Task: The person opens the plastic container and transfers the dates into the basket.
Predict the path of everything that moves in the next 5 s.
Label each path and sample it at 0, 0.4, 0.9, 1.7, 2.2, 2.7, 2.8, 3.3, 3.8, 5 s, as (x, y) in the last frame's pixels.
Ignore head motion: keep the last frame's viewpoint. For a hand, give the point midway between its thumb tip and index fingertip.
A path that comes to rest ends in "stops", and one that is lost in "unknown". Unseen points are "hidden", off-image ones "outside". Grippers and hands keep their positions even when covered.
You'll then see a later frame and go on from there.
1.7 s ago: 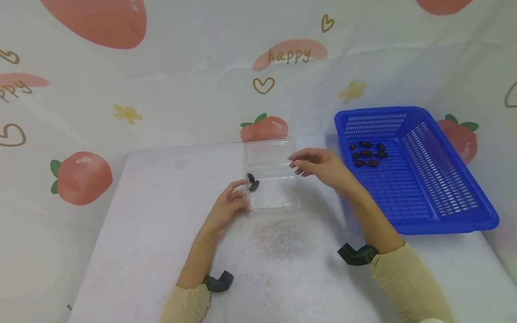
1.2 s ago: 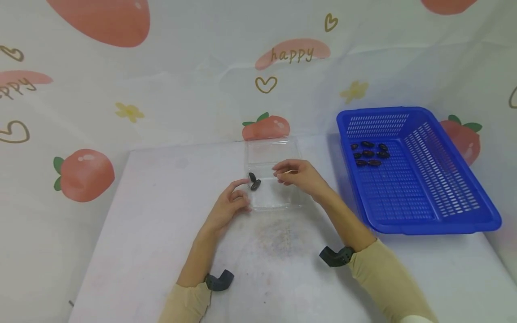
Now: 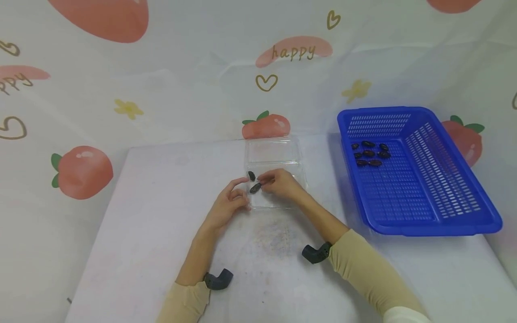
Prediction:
dark date: (255, 188) (255, 195) (254, 194) (270, 166) (299, 153) (328, 144) (334, 143) (356, 140) (376, 136) (382, 153)
right hand: (259, 184) (256, 193) (255, 192) (270, 165) (302, 151) (333, 142) (339, 141) (361, 138) (381, 135) (386, 151)

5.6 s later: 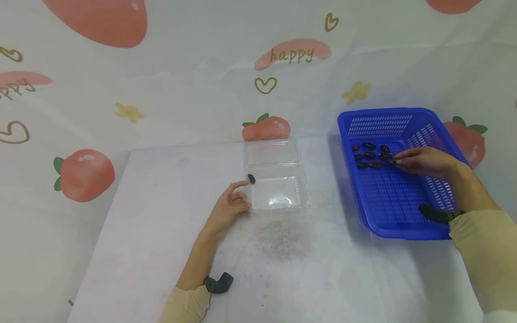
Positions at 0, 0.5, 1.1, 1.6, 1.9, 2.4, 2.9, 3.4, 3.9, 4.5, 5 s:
dark date: (251, 179) (251, 179) (251, 179) (251, 179) (251, 179) (251, 179) (251, 179) (251, 179) (251, 179) (251, 179) (252, 190)
right hand: (396, 160) (396, 163) (397, 158) (388, 145) (375, 140) (344, 142) (306, 159) (276, 166) (261, 171) (254, 179) (251, 185)

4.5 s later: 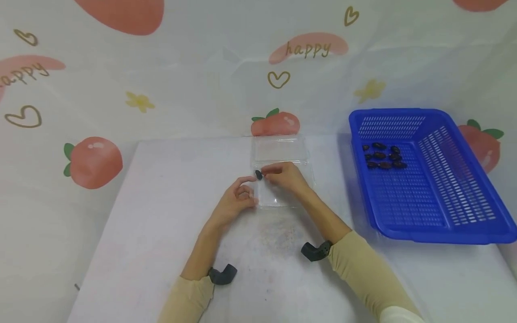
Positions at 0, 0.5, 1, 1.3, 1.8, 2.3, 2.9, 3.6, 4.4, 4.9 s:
dark date: (258, 175) (259, 185) (259, 190) (259, 193) (264, 189) (273, 184) (290, 168) (336, 156) (376, 159) (374, 166)
right hand: (262, 174) (258, 180) (257, 186) (256, 189) (263, 184) (273, 179) (294, 166) (342, 153) (382, 157) (381, 165)

